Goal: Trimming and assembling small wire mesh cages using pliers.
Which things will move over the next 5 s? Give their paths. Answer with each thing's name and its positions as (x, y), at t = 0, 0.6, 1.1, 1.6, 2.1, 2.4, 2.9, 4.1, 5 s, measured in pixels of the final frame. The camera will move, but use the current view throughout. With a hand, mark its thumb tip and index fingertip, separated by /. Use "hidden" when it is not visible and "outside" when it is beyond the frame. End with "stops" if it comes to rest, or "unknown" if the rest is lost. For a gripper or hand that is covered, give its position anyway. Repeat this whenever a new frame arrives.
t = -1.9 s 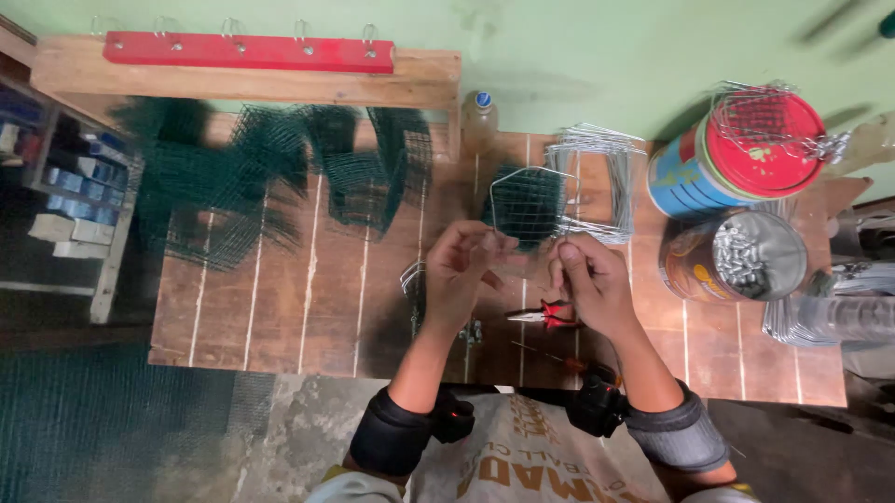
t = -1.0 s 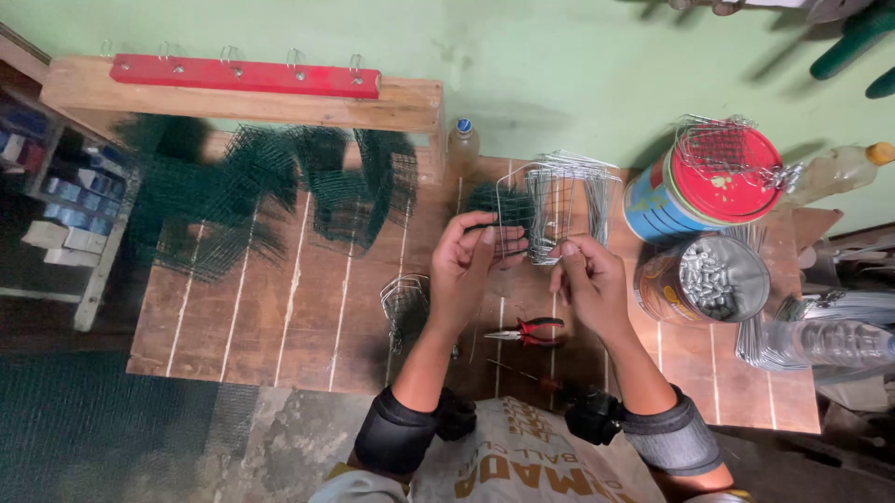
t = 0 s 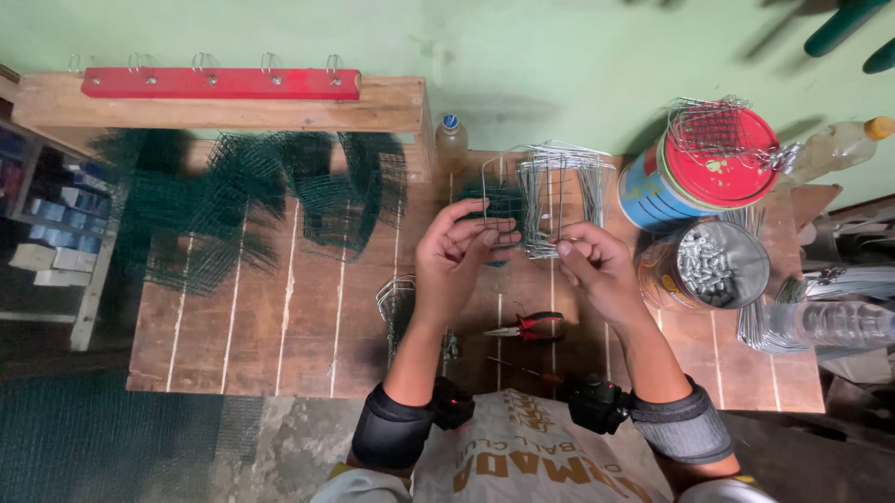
wire mesh panel with bent wire frame: (524, 210) (531, 211) (533, 213) (552, 216) (560, 219) (562, 224) (579, 224) (602, 245) (604, 251)
left hand: (490, 230)/(486, 204) (493, 237)/(493, 207) (498, 238)/(499, 210) (513, 240)/(513, 211) (527, 247)/(526, 217) (529, 252)/(528, 221) (543, 250)/(540, 219) (565, 274)/(567, 242) (569, 276)/(573, 244)
right hand: (561, 248)/(553, 248) (572, 250)/(569, 252) (577, 251)/(576, 249) (593, 258)/(594, 252) (598, 263)/(601, 260) (593, 267)/(596, 260) (618, 270)/(613, 262) (628, 291)/(630, 296) (640, 293)/(635, 298)

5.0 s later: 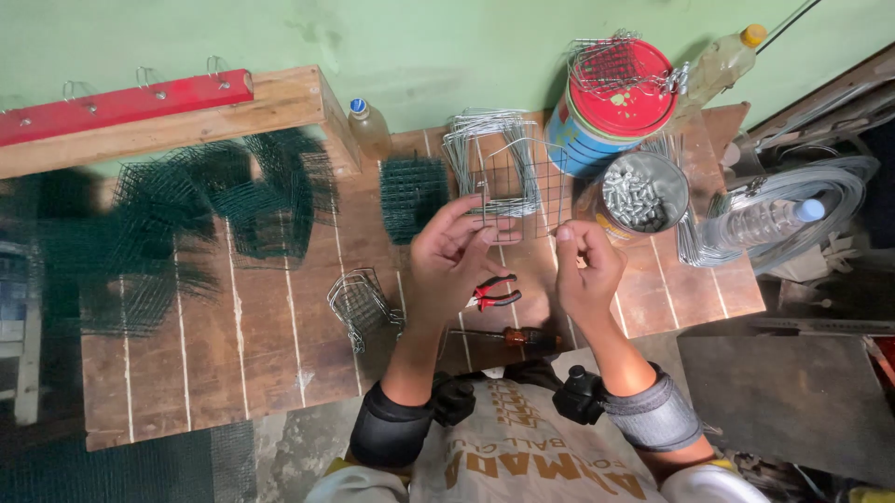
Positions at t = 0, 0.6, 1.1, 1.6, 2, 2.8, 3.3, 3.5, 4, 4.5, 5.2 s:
wire mesh panel with bent wire frame: (520, 198) (523, 203) (543, 225) (550, 230) (545, 228) (539, 235) (546, 239) (545, 233) (550, 224) (537, 225) (539, 231)
left hand: (490, 231)/(487, 199) (488, 233)/(489, 202) (504, 244)/(508, 215) (514, 241)/(518, 217) (507, 240)/(512, 215) (500, 253)/(504, 226) (506, 251)/(512, 227) (509, 243)/(514, 219) (516, 244)/(521, 216) (500, 242)/(505, 215) (501, 240)/(509, 220)
right hand: (565, 230)/(562, 236) (566, 229)/(562, 228) (582, 220)/(581, 213) (591, 228)/(589, 225) (587, 228)/(587, 216) (579, 224)/(578, 229) (585, 225)/(585, 234) (590, 221)/(585, 223) (588, 206)/(594, 213) (583, 206)/(573, 205) (581, 213)/(581, 212)

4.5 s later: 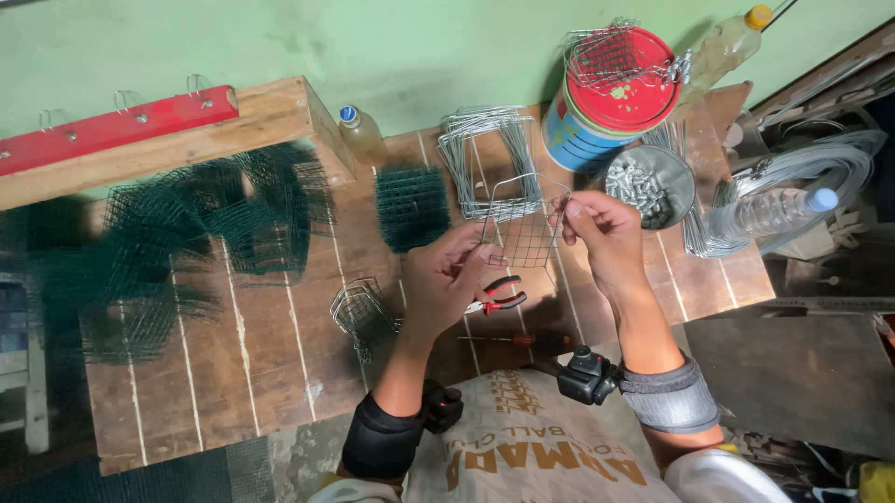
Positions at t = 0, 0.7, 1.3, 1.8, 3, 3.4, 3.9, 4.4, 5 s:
wire mesh panel with bent wire frame: (523, 228) (525, 234) (521, 234) (520, 242) (486, 295) (486, 296) (484, 298) (489, 287) (488, 287)
left hand: (485, 249)/(489, 221) (485, 247)/(493, 225) (480, 249)/(486, 225) (477, 250)/(482, 228) (445, 284)/(465, 267) (444, 283)/(463, 267) (448, 285)/(464, 262) (438, 288)/(440, 268) (433, 281)/(430, 272)
right hand: (570, 205)/(559, 204) (567, 212)/(568, 212) (580, 199)/(565, 214) (556, 209)/(557, 204) (497, 256)/(496, 256) (500, 263)/(507, 252) (499, 254)/(509, 241) (509, 247)/(520, 247) (513, 245)/(522, 247)

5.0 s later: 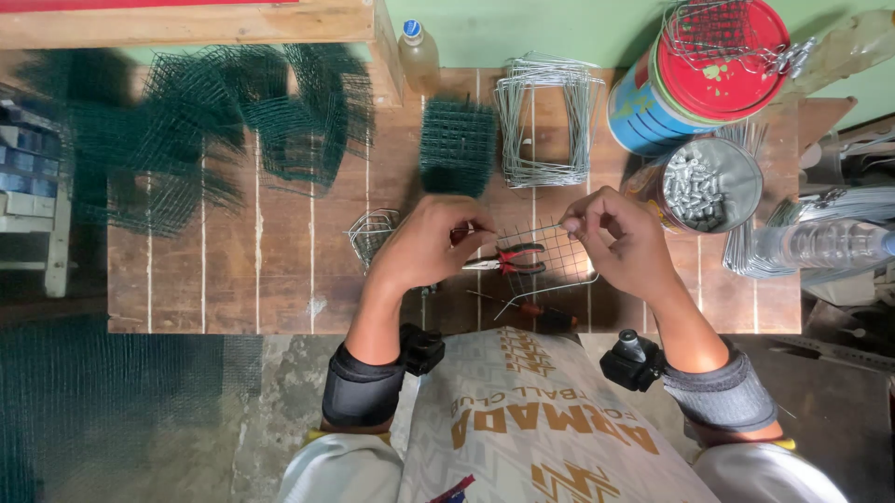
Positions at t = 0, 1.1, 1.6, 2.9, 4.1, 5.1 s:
wire mesh panel with bent wire frame: (541, 260) (560, 268) (563, 266) (557, 262) (558, 238) (564, 174)
left hand: (487, 240)/(487, 230) (499, 245)/(507, 234) (487, 243)/(514, 234) (510, 248)/(499, 244) (508, 237)/(494, 233) (508, 212)/(514, 179)
right hand: (579, 223)/(588, 228) (588, 222)/(592, 216) (592, 220)/(595, 214) (579, 208)/(585, 201) (615, 189)/(591, 181) (590, 209)/(594, 198)

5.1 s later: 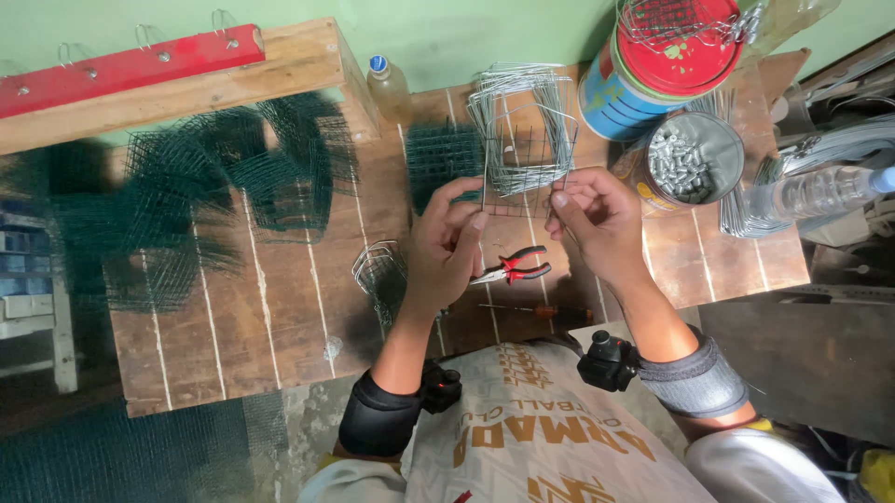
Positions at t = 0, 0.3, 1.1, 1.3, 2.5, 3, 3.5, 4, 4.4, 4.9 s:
wire mesh panel with bent wire frame: (526, 170) (530, 172) (528, 171) (530, 169) (577, 136) (576, 146) (620, 144) (599, 142) (515, 136) (325, 234)
red and black needle-nose pliers: (510, 267) (510, 267) (510, 267) (510, 267) (510, 267) (510, 267) (510, 267) (510, 267) (510, 267) (472, 255)
left hand: (479, 217)/(478, 185) (479, 225)/(470, 162) (477, 218)/(480, 169) (476, 215)/(483, 166) (514, 248)/(503, 244) (591, 216)/(593, 172) (622, 230)/(621, 188) (598, 213)/(611, 178) (524, 203)/(523, 173) (356, 266)/(322, 239)
right hand: (558, 199)/(560, 188) (562, 195)/(565, 186) (569, 192)/(565, 184) (569, 193)/(566, 181) (600, 182)/(595, 178) (602, 195)/(593, 187) (634, 202)/(632, 194) (605, 176)/(613, 183) (537, 173)/(538, 175) (494, 268)/(468, 239)

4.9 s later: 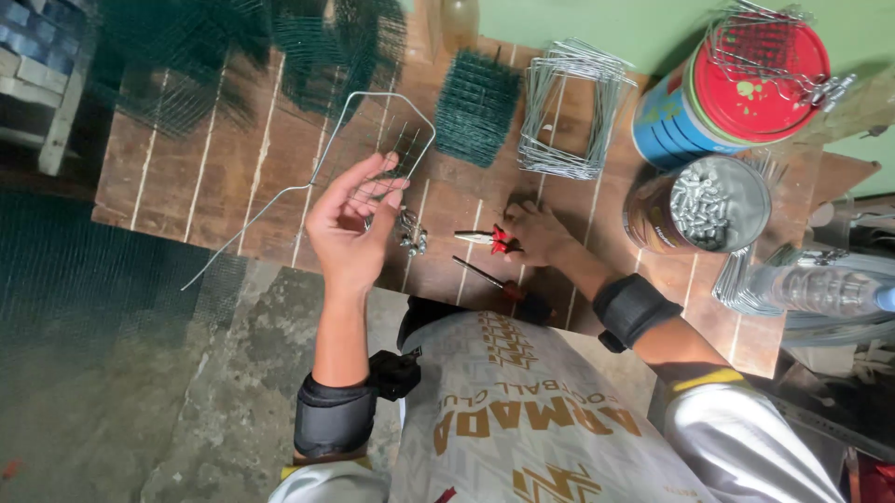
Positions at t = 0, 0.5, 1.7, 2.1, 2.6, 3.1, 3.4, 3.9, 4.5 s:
wire mesh panel with bent wire frame: (380, 151) (415, 129) (425, 97) (412, 104) (435, 136) (445, 161) (469, 176) (481, 162) (490, 159)
red and black needle-nose pliers: (501, 240) (515, 239) (526, 194) (525, 205) (530, 217) (532, 233) (533, 238) (551, 230) (589, 217)
left hand: (396, 197)/(377, 154) (425, 171)/(413, 130) (453, 158)/(430, 107) (445, 164)/(421, 115) (440, 167)/(440, 139) (451, 230)/(429, 152) (462, 254)/(460, 164) (482, 238)/(470, 156) (511, 214)/(493, 151)
right hand: (512, 263)/(499, 224) (525, 255)/(521, 239) (543, 222)/(548, 209) (535, 231)/(546, 211) (538, 242)/(543, 203) (517, 244)/(568, 220) (518, 256)/(571, 201) (537, 238)/(578, 211) (557, 229)/(598, 218)

